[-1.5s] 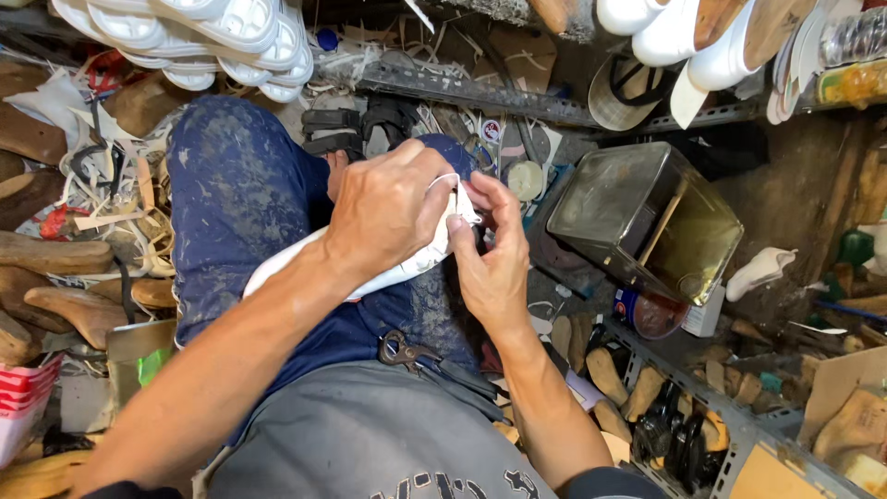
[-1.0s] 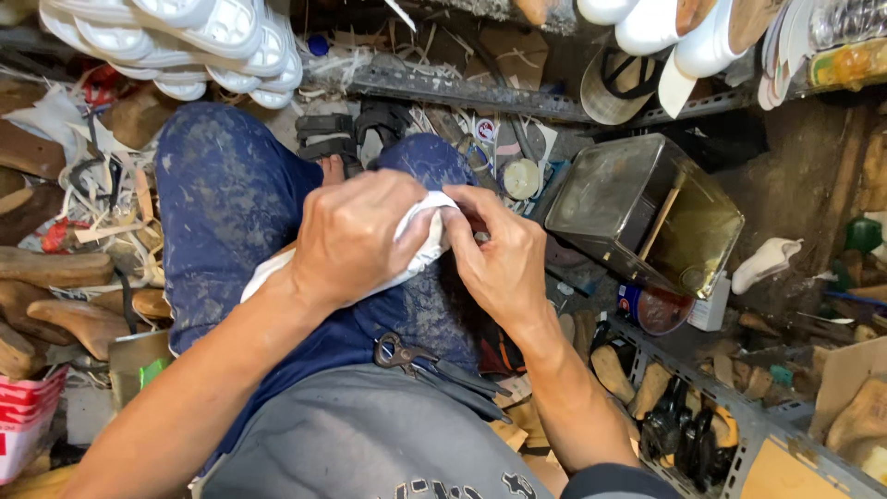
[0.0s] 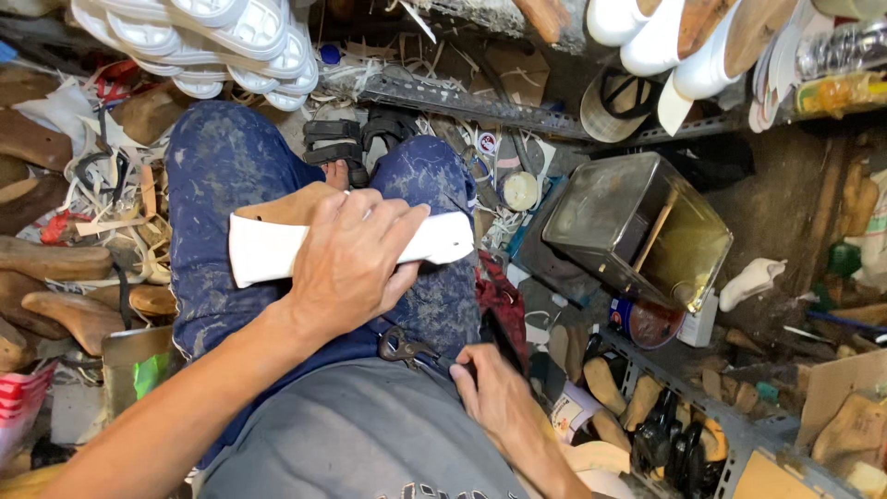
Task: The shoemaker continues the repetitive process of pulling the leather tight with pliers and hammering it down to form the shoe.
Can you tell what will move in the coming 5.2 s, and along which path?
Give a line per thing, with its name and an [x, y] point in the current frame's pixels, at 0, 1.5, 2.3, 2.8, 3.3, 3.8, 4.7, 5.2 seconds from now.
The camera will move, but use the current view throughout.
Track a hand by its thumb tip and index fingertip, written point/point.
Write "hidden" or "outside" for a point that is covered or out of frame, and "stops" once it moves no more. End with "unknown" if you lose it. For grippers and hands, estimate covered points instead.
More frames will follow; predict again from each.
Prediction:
white shoe on wooden last: [346, 238] [361, 250] [366, 222] [370, 223] [360, 235] [358, 257] [366, 212] [363, 227]
metal pincer pliers: [432, 360] [494, 309] [502, 276] [500, 285] [488, 296] [487, 322] [491, 255] [484, 306]
left hand: [414, 266]/[424, 206] [435, 268]/[455, 216] [436, 247]/[469, 188] [438, 241]/[463, 180] [431, 257]/[452, 201] [434, 253]/[457, 225] [445, 233]/[463, 166] [431, 246]/[458, 184]
right hand: [456, 370]/[464, 360] [494, 333]/[478, 301] [499, 297]/[482, 300] [502, 316]/[494, 319] [496, 318]/[499, 270] [492, 340]/[514, 358] [497, 279]/[498, 291] [488, 326]/[464, 313]

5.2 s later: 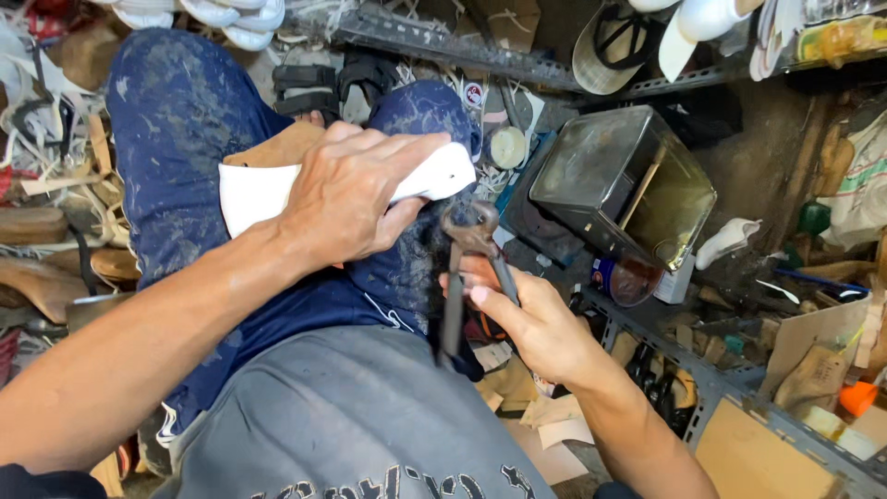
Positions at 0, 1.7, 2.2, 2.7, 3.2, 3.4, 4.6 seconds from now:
white shoe on wooden last: [341, 180] [291, 246] [331, 187] [327, 185] [329, 173] [330, 175] [337, 171]
metal pincer pliers: [471, 266] [409, 310] stops
left hand: [416, 202]/[444, 133] [211, 165]/[348, 145] [282, 152]/[343, 142] [274, 139]/[338, 127] [250, 131]/[335, 119] [255, 135]/[329, 120] [259, 128]/[352, 121]
right hand: [475, 286]/[450, 274] [475, 269]/[471, 238] [436, 249]/[448, 216] [436, 247]/[449, 214] [437, 243]/[450, 212] [439, 241]/[449, 209] [441, 236]/[451, 207]

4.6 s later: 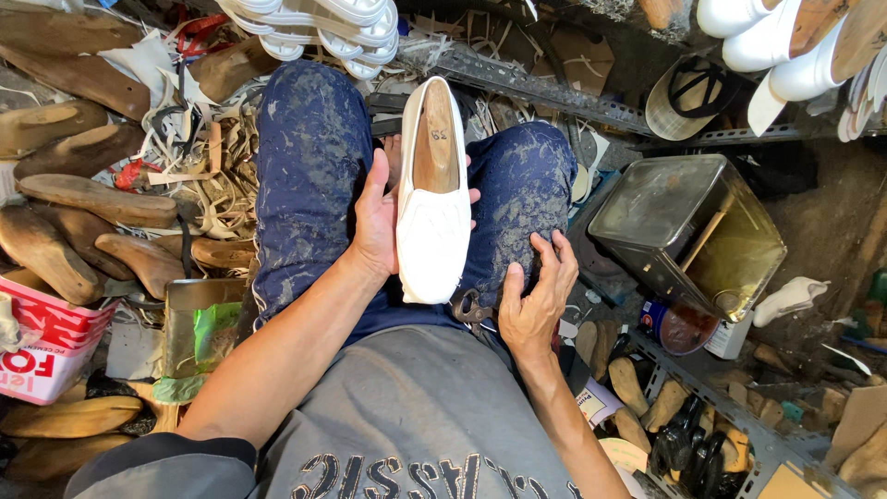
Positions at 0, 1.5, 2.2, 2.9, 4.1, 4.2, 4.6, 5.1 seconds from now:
white shoe on wooden last: [434, 194] [457, 213] [477, 197] [463, 193] [468, 179] [476, 187] [473, 183] [450, 182]
metal pincer pliers: [482, 322] [569, 317] [571, 305] [559, 252] [562, 253] [563, 249] [599, 120] [608, 201]
left hand: [378, 152]/[451, 152] [434, 209]/[410, 171] [522, 221]/[531, 158] [497, 103]/[496, 164] [522, 178]/[515, 147] [517, 149]/[517, 119] [524, 119]/[500, 139] [508, 196]/[508, 148]
right hand: [520, 262]/[534, 236] [595, 315]/[526, 317] [561, 318]/[535, 335] [563, 281]/[522, 262] [573, 286]/[537, 274] [575, 278]/[549, 276] [552, 163]/[593, 115] [593, 225]/[584, 182]

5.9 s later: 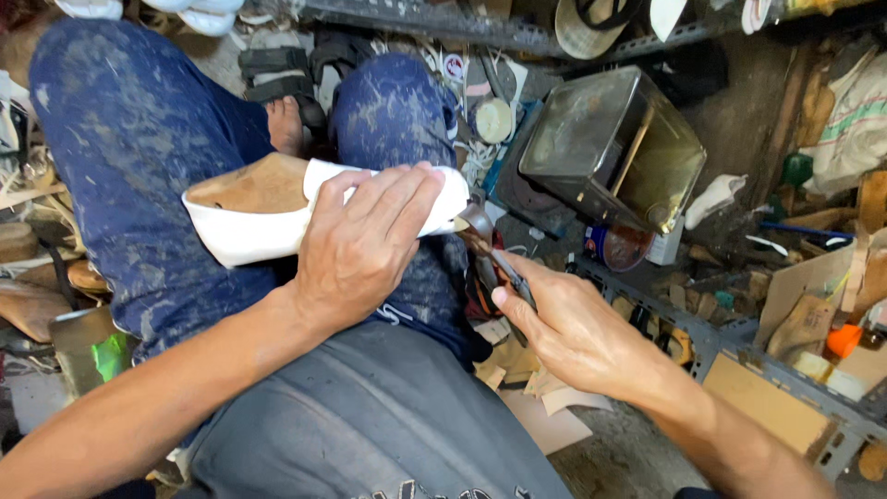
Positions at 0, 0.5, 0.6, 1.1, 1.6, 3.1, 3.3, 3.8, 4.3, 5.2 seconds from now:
white shoe on wooden last: [322, 211] [317, 204] [318, 196] [328, 163] [312, 162] [343, 173] [342, 154] [334, 186] [335, 236] [296, 220]
metal pincer pliers: [496, 263] [486, 253] [484, 245] [482, 201] [542, 284] [489, 234] [478, 216] [483, 274] [426, 300] [426, 300]
left hand: [414, 214]/[439, 173] [415, 204]/[435, 161] [420, 205]/[434, 150] [422, 168]/[435, 95] [427, 164]/[406, 115] [415, 207]/[439, 131] [412, 186]/[433, 110] [410, 217]/[438, 147] [288, 174]/[294, 65] [223, 167]/[304, 123]
right hand: [494, 289]/[480, 274] [489, 288]/[496, 292] [491, 277]/[493, 277] [484, 228]/[481, 237] [546, 285]/[477, 271] [484, 253]/[459, 263] [473, 237]/[444, 241] [483, 299]/[463, 290] [462, 303]/[465, 241] [430, 167]/[419, 148]

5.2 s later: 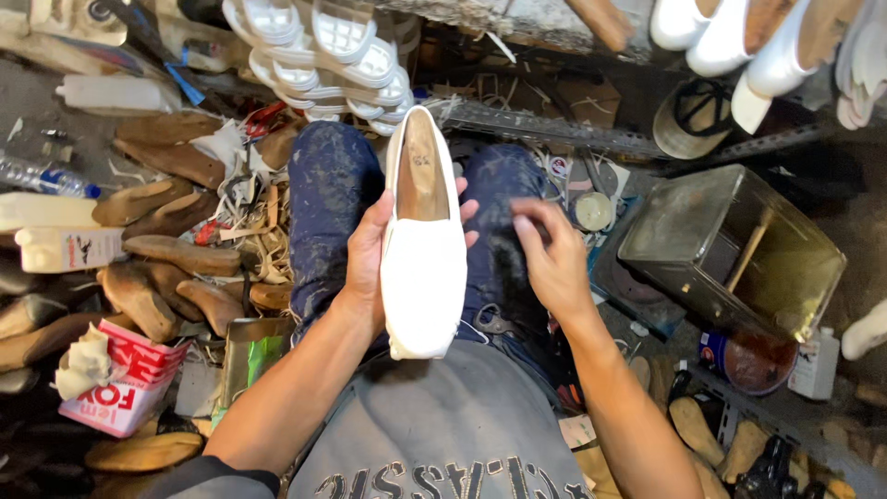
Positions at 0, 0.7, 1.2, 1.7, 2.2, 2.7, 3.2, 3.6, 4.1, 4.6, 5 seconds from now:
white shoe on wooden last: [423, 236] [424, 218] [422, 212] [422, 222] [442, 248] [445, 257] [376, 209] [366, 165] [391, 197] [399, 216] [384, 212]
metal pincer pliers: [510, 337] [510, 337] [521, 338] [561, 334] [532, 389] [522, 393] [518, 91] [465, 257] [447, 292] [426, 242] outside
left hand: [390, 192]/[440, 175] [387, 172]/[441, 161] [388, 173]/[438, 161] [385, 176]/[457, 161] [430, 203]/[485, 188] [439, 209]/[492, 202] [349, 146]/[432, 150] [330, 114]/[401, 107] [381, 145]/[439, 153] [369, 166]/[461, 147] [360, 156]/[437, 143]
right hand: [523, 215]/[516, 201] [535, 297]/[534, 290] [527, 349]/[536, 345] [552, 355]/[562, 356] [544, 416]/[528, 424] [537, 418]/[523, 428] [527, 131]/[521, 160] [483, 290]/[460, 304] [470, 321]/[471, 326] [468, 261]/[480, 272] outside

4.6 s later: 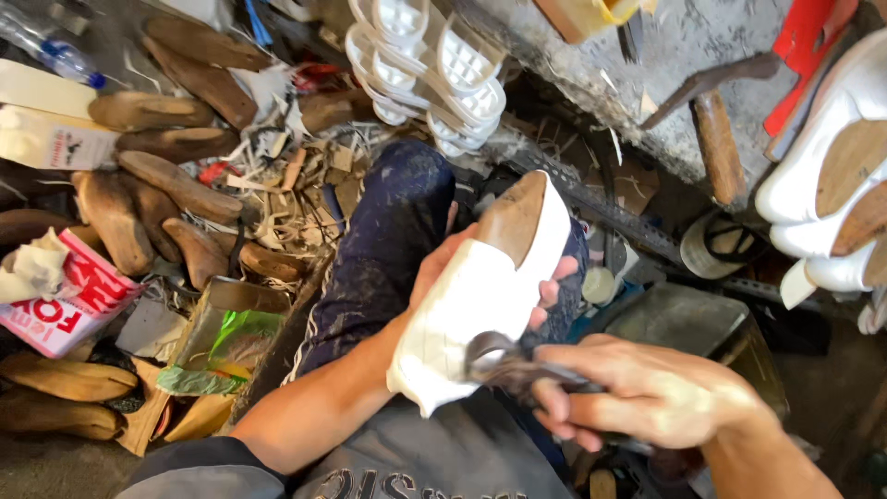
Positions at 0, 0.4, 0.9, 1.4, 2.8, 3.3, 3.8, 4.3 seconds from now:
white shoe on wooden last: [480, 291] [466, 283] [506, 287] [526, 282] [515, 307] [510, 301] [511, 296] [519, 309]
metal pincer pliers: [538, 377] [743, 113] [631, 290] [544, 429] stops
left hand: [470, 232]/[565, 245] [467, 220]/[544, 233] [459, 301]/[515, 343] [553, 267]/[556, 203] [512, 307]/[520, 248] [518, 296]/[525, 236] [519, 293]/[524, 233] [524, 301]/[531, 239]
right hand: [567, 404]/[572, 417] [732, 147]/[702, 130] [524, 372]/[555, 314] [536, 277]/[566, 250] [551, 278]/[548, 266] [539, 287]/[548, 269] [523, 303]/[561, 258] [552, 298]/[588, 265]

